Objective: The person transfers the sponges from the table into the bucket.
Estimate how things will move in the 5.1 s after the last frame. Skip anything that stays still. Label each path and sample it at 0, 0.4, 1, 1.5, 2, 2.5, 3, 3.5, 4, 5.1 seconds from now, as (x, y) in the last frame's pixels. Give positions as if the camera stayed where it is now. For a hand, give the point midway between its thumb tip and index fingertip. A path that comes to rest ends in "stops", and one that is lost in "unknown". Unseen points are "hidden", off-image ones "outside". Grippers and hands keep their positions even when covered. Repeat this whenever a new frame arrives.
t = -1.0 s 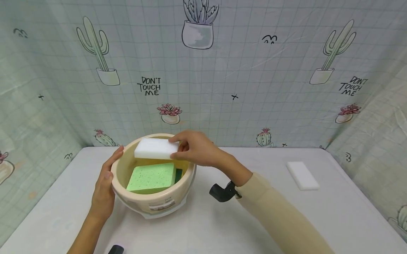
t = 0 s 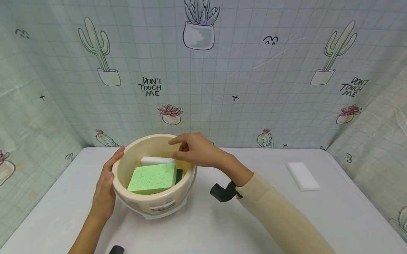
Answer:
right hand: (169, 151) (177, 151) (218, 158) (245, 164) (267, 172) (288, 180) (301, 179) (313, 178) (316, 180) (309, 182)

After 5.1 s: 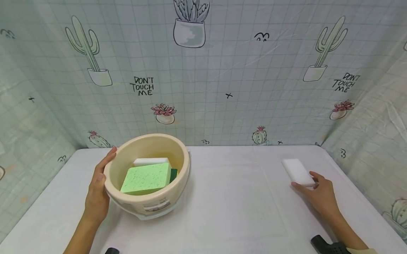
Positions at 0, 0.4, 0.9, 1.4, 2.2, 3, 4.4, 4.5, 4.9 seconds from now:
white rectangular sponge: (299, 172) (299, 173) (299, 172) (299, 170) (278, 158) (245, 147) (188, 147) (184, 148) (161, 151)
right hand: (303, 179) (303, 180) (306, 179) (306, 178) (285, 165) (253, 154) (200, 154) (197, 155) (175, 157)

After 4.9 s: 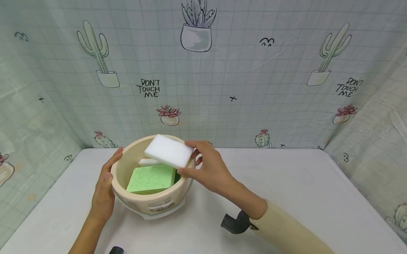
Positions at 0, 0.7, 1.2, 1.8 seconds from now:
white rectangular sponge: (169, 152) (150, 163) (149, 171) (150, 172)
right hand: (181, 158) (162, 165) (158, 169) (158, 165)

